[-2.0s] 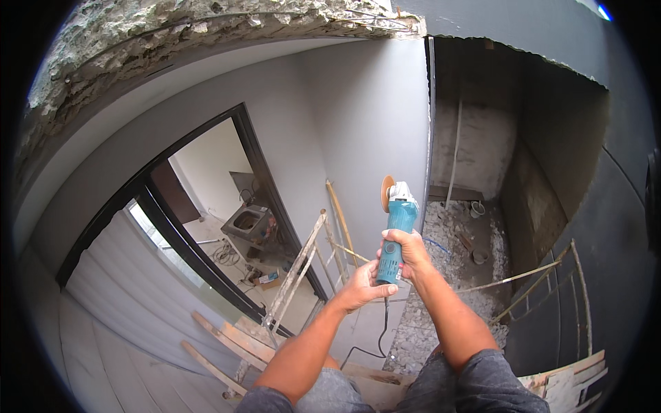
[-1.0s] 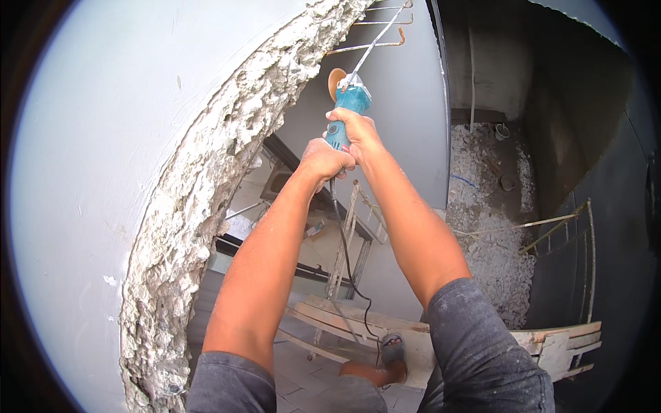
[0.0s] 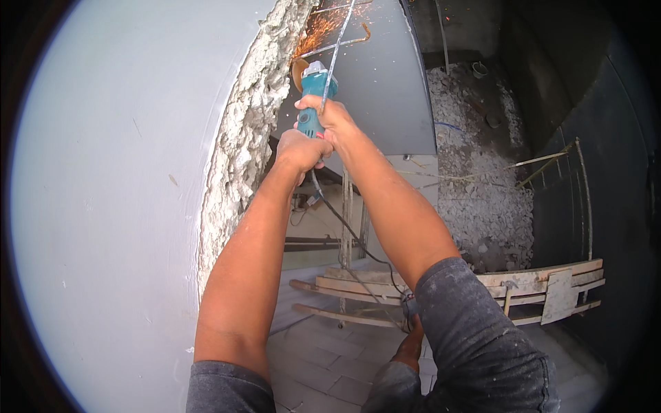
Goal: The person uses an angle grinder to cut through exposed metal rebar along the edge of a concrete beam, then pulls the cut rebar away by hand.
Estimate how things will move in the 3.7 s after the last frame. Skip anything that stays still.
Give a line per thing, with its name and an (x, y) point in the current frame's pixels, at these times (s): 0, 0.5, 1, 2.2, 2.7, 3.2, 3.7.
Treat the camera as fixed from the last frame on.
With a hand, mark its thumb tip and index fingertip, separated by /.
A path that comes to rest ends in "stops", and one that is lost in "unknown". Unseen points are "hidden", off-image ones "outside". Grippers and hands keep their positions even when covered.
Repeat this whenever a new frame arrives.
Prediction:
teal angle grinder: (315, 90) (316, 88) (317, 83) (351, 147) (370, 215) (346, 256) (339, 256)
left hand: (329, 151)/(321, 146) (330, 148)/(323, 142) (331, 141)/(325, 134) (366, 205)/(360, 196) (393, 265)/(391, 257) (365, 298)/(362, 289) (356, 300)/(354, 291)
right hand: (297, 104)/(301, 106) (299, 101)/(304, 103) (302, 95)/(305, 97) (338, 161)/(343, 161) (369, 231)/(383, 232) (365, 32)/(368, 33) (370, 40)/(373, 44)

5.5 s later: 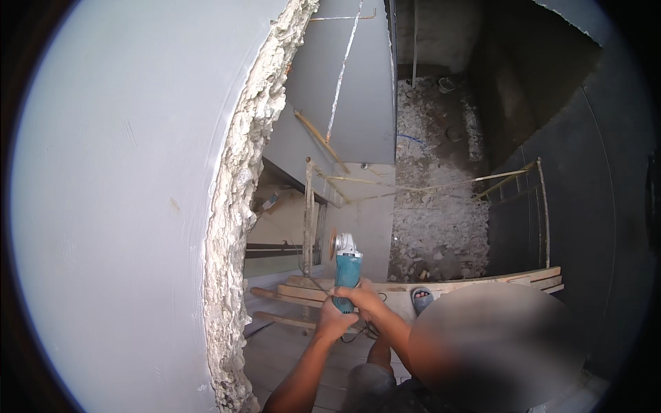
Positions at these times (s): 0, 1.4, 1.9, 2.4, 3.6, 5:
teal angle grinder: (347, 271) (359, 43) (338, 32) (336, 41) (339, 41) (339, 47)
right hand: (334, 289)/(337, 286) (345, 49)/(345, 53) (323, 35)/(329, 38) (322, 44)/(326, 45) (324, 44)/(328, 45) (323, 49)/(328, 49)

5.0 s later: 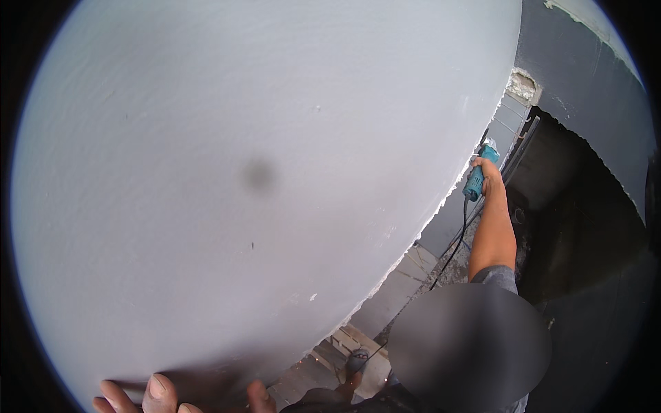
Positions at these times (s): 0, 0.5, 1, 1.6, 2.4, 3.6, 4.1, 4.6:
teal angle grinder: (482, 166) (505, 198) (472, 212) (480, 204) (496, 259) (460, 345) (462, 349) (475, 361)
left hand: (254, 364)/(234, 382) (235, 386)/(214, 398) (210, 371)/(157, 379) (245, 380)/(176, 392) (249, 376)/(180, 368) (409, 378)/(405, 369) (412, 376)/(410, 377) (418, 383)/(417, 381)
right hand: (472, 161)/(474, 161) (492, 199)/(492, 199) (459, 222)/(467, 213) (466, 215)/(473, 204) (484, 259)/(481, 256) (453, 343)/(448, 340) (452, 347)/(448, 343) (464, 360)/(461, 355)

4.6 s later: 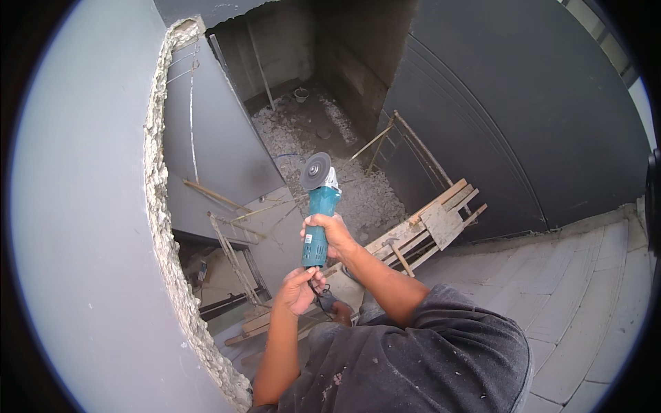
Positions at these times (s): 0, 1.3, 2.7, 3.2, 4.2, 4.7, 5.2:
teal angle grinder: (320, 211) (322, 235) (404, 239) (397, 238) (393, 236) (387, 235) (386, 237)
long thin rebar rod: (192, 119) (192, 119) (210, 99) (204, 97) (201, 103) (196, 109) (206, 73)
left hand: (311, 270)/(313, 270) (339, 271)/(336, 266) (224, 125)/(227, 133) (211, 139)/(214, 144) (208, 144)/(215, 153) (206, 153)/(208, 167) (217, 89)/(220, 98)
right hand: (310, 221)/(307, 221) (315, 244)/(314, 246) (399, 243)/(395, 244) (393, 243)/(389, 244) (388, 243)/(386, 243) (381, 241)/(379, 241) (380, 242)/(378, 242)

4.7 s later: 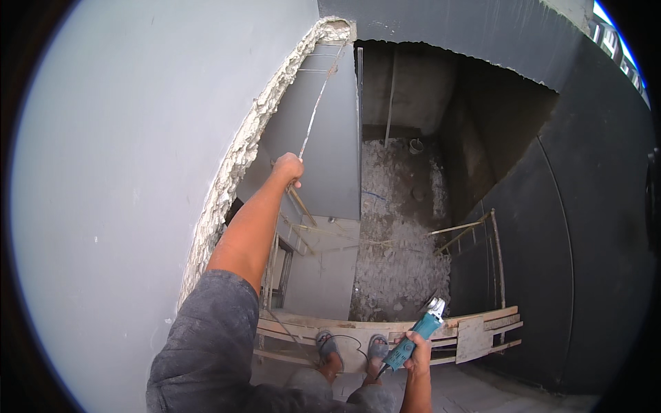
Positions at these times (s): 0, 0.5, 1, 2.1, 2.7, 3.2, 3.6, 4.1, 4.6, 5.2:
teal angle grinder: (419, 331) (417, 332) (424, 339) (438, 361) (437, 356) (411, 320) (406, 310) (495, 293) (498, 308) (457, 306)
long thin rebar rod: (314, 113) (338, 86) (322, 213) (351, 300) hidden hidden hidden hidden hidden hidden
black power cord: (357, 345) (357, 345) (357, 345) (357, 345) (357, 345) (357, 345) (357, 345) (379, 351) (350, 326) (353, 331)
left hand: (303, 159)/(297, 172) (341, 108)/(340, 118) (308, 300)/(310, 313) (323, 321)/(313, 329) (363, 299)/(350, 286) (402, 358)/(399, 356) (395, 352)/(390, 338) (335, 370)/(327, 369) (310, 334)/(310, 340) (401, 332)/(393, 332)
right hand: (411, 334)/(409, 332) (409, 335)/(407, 333) (416, 339)/(414, 338) (430, 360)/(427, 360) (429, 357)/(426, 356) (401, 327)/(397, 327) (398, 315)/(392, 314) (500, 286)/(489, 283) (499, 310)/(487, 302) (459, 309)/(443, 298)

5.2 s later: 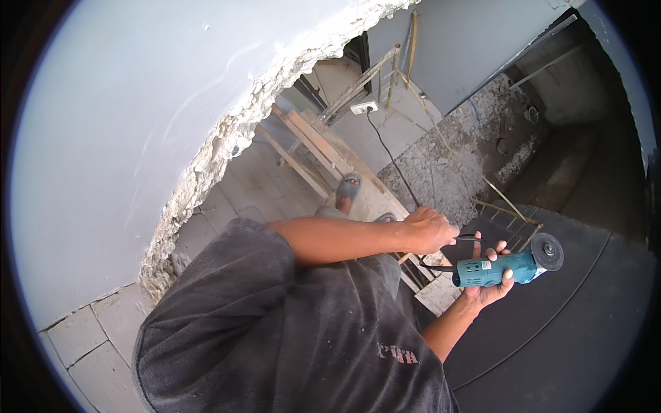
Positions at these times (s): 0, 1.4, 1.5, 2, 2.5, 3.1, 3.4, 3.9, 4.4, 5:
teal angle grinder: (509, 269) (474, 246) (471, 234) (447, 195) (453, 197) (449, 192) (455, 196) stops
black power cord: (418, 206) (423, 160) (418, 157) (414, 162) (406, 167) (399, 173) (400, 179) (398, 175) (403, 175) (404, 180)
white extension socket: (364, 107) (376, 116) (373, 116) (358, 122) (350, 128) (349, 137) (349, 138) (344, 134) (352, 138) (356, 143)
left hand: (453, 244)/(444, 237) (395, 160)/(394, 156) (398, 162)/(396, 157) (412, 173)/(408, 169) (425, 176)/(424, 170) (424, 185)/(426, 179) (419, 192)/(422, 186) (416, 194)/(422, 185) (417, 194)/(425, 184) (412, 191)/(420, 180)
right hand: (508, 274)/(506, 252) (471, 248)/(470, 237) (470, 235)/(469, 223) (446, 198)/(445, 190) (454, 197)/(453, 189) (452, 192)/(449, 186) (459, 196)/(455, 190) (464, 199)/(460, 192) (461, 198)/(459, 191) (459, 195)/(457, 190)

